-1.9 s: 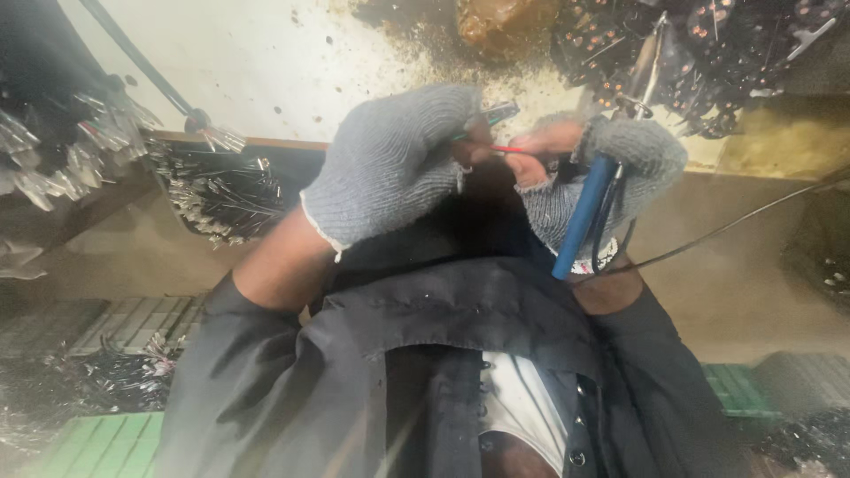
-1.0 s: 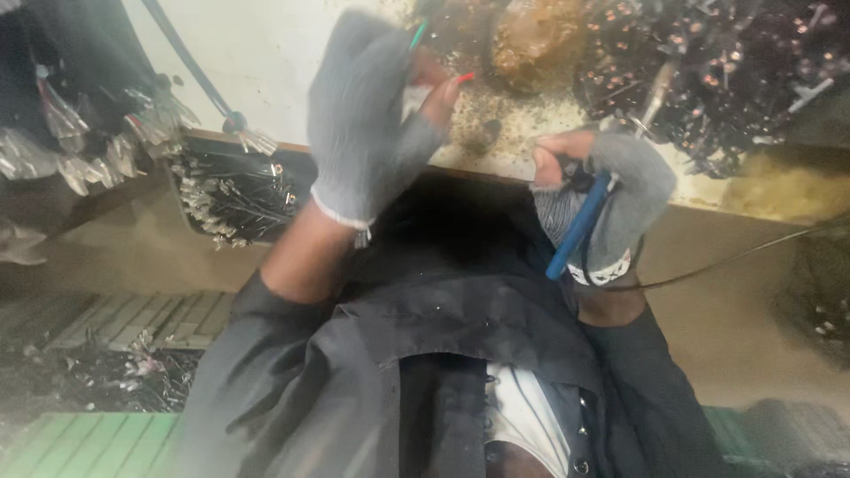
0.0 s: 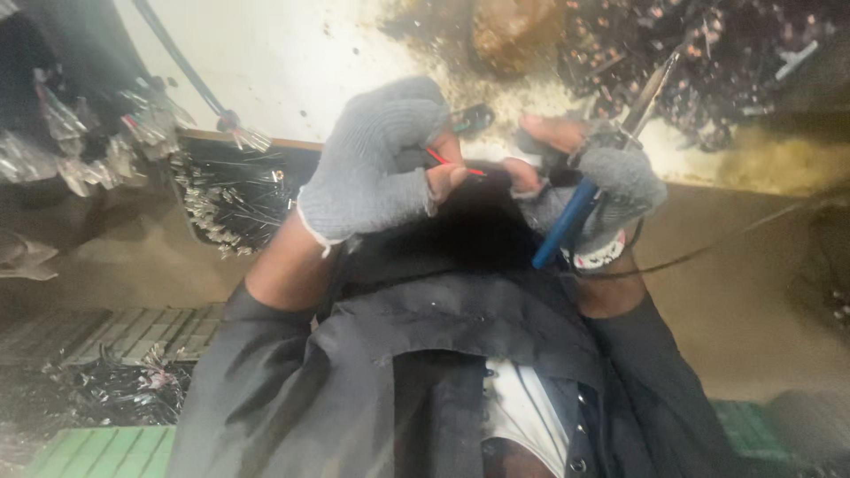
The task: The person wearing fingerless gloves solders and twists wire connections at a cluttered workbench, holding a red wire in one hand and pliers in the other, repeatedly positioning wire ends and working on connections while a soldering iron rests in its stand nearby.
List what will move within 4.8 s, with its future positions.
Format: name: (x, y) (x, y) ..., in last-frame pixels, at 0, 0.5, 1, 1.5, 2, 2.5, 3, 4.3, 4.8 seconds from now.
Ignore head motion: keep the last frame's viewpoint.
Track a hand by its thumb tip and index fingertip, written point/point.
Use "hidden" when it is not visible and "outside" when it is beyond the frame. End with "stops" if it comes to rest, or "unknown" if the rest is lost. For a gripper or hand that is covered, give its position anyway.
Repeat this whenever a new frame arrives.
blue-handled soldering iron: (604, 162) (554, 170) (566, 163) (565, 158) (557, 204) (546, 228) (561, 224) (578, 158) (569, 166)
black cable with red and green leads: (445, 159) (482, 171) (489, 134) (491, 133) (489, 134) (494, 138) (497, 138) (490, 134) (453, 145)
small round black connector: (547, 159) (503, 163) (498, 130) (498, 132) stops
left hand: (472, 176)/(450, 165) (486, 181)/(471, 170) (488, 143)/(462, 137) (495, 140)/(464, 138) (486, 145)/(471, 146) (487, 150)/(473, 146) (487, 149)/(467, 146) (487, 154)/(466, 144) (399, 187)/(405, 152)
right hand: (510, 153)/(531, 129) (499, 162)/(505, 140) (501, 149)/(515, 123) (504, 155)/(512, 126) (515, 215)/(538, 160) (532, 199)/(539, 215) (527, 208)/(539, 216) (512, 154)/(516, 141) (514, 153)/(521, 140)

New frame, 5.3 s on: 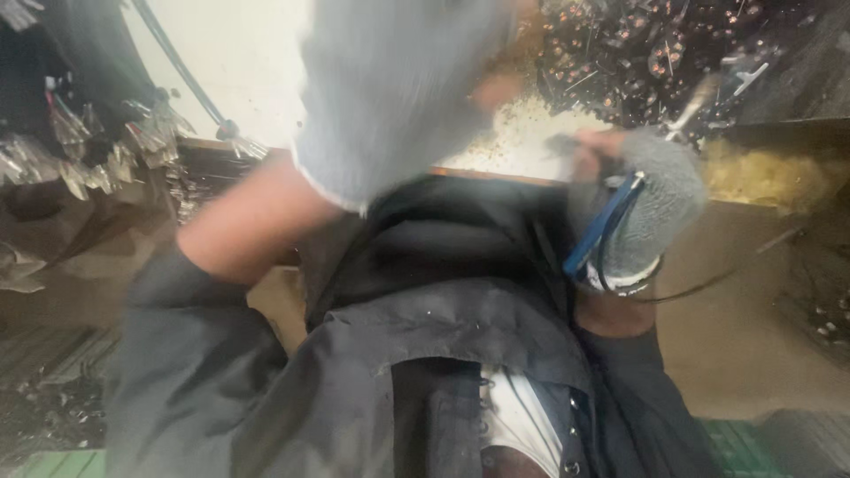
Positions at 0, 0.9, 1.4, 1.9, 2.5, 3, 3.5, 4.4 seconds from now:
blue-handled soldering iron: (637, 179) (517, 148) (566, 197) (591, 194) (568, 241) (588, 168) stops
black cable with red and green leads: (226, 130) (230, 134) (345, 165) (468, 197) (483, 189) (474, 187) (472, 183) (437, 103)
left hand: (513, 84)/(490, 82) (148, 54)/(139, 66) (284, 130)/(295, 132) (442, 242)/(460, 182) (459, 208)/(468, 188) (482, 198)/(462, 174) (476, 189)/(465, 176) (453, 115)/(431, 109)
right hand: (571, 145)/(584, 137) (497, 173)/(475, 171) (498, 171)/(520, 162) (512, 201)/(518, 189) (498, 207)/(509, 221) (503, 186)/(516, 192) (502, 184)/(514, 185) (534, 136)/(539, 129)

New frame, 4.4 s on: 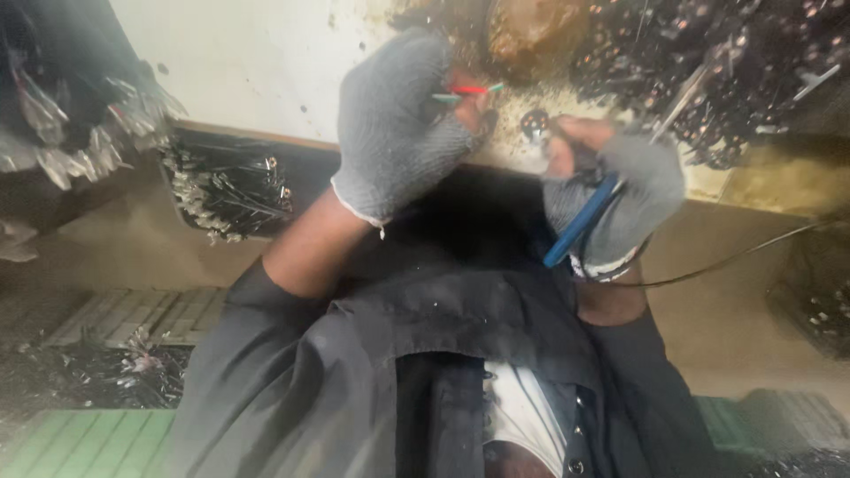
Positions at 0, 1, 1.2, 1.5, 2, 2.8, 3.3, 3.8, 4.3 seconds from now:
blue-handled soldering iron: (622, 166) (598, 191) (577, 219) (579, 234) (570, 245) (554, 246) (558, 239) (571, 238) (603, 192)
black cable with red and green leads: (458, 92) (500, 154) (500, 158) (500, 158) (503, 156) stops
small round black connector: (535, 125) (504, 143) (505, 148) (506, 149) (509, 148) stops
left hand: (474, 104)/(450, 97) (484, 165)/(482, 139) (478, 168)/(475, 149) (483, 171)/(485, 147) (489, 162)/(482, 149) (491, 152)/(487, 145) (491, 162)/(489, 146) stops
right hand: (561, 132)/(568, 125) (533, 224)/(553, 173) (543, 233)/(564, 181) (545, 232)/(562, 205) (539, 248)/(549, 219) (519, 226)/(524, 221) (533, 217)/(538, 217) (536, 217)/(548, 202) (556, 183)/(564, 170)

